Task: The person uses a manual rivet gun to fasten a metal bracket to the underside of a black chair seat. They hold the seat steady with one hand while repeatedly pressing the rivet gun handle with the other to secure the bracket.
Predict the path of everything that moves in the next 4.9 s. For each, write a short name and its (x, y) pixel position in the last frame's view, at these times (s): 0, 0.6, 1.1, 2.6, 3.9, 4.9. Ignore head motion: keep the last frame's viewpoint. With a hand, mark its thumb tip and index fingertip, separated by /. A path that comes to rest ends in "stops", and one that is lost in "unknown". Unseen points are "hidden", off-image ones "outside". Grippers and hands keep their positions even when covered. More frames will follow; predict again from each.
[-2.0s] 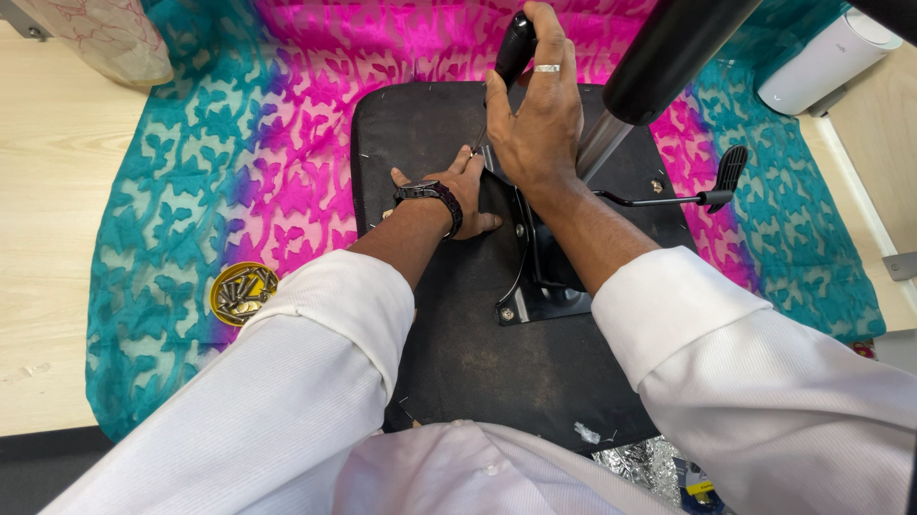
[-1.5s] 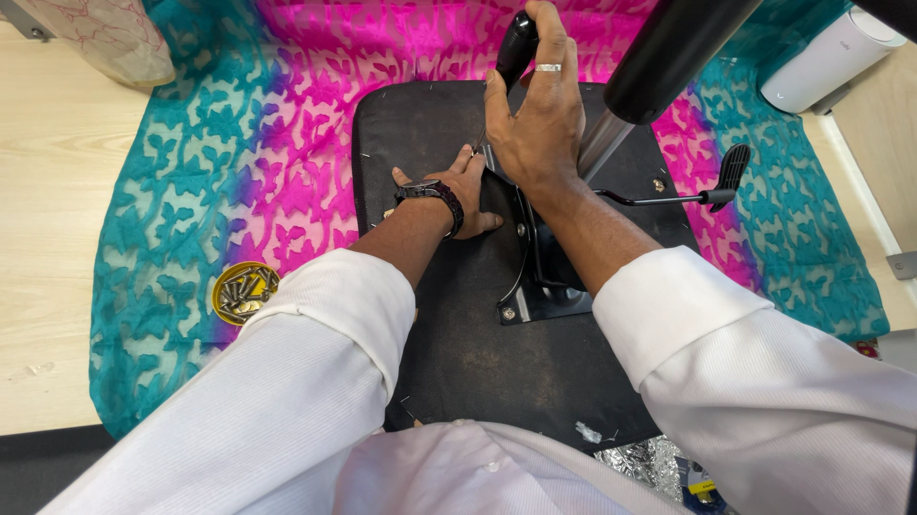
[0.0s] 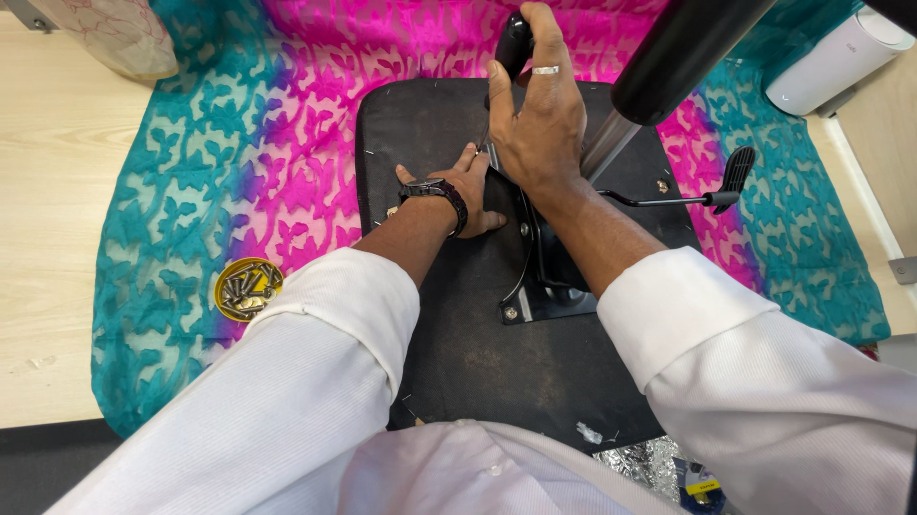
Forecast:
right hand: (491, 64)/(532, 17) (490, 72)/(534, 14) (506, 61)/(542, 1) (495, 65)/(534, 8) (505, 67)/outside (507, 69)/(546, 9)

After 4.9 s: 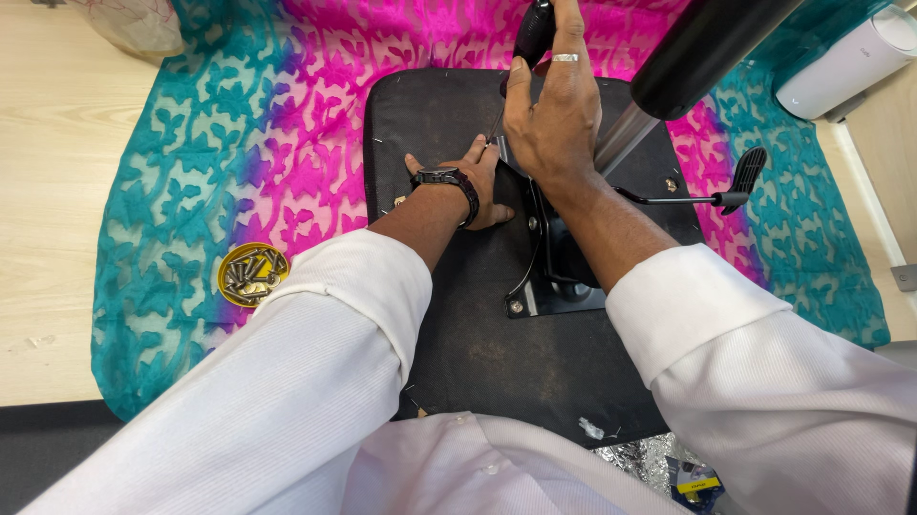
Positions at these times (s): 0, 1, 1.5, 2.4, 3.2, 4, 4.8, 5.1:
right hand: (519, 59)/outside (519, 59)/(563, 0) (511, 55)/(557, 3) (517, 56)/outside (519, 52)/outside (520, 52)/outside (515, 43)/(546, 0) (508, 45)/(545, 3)

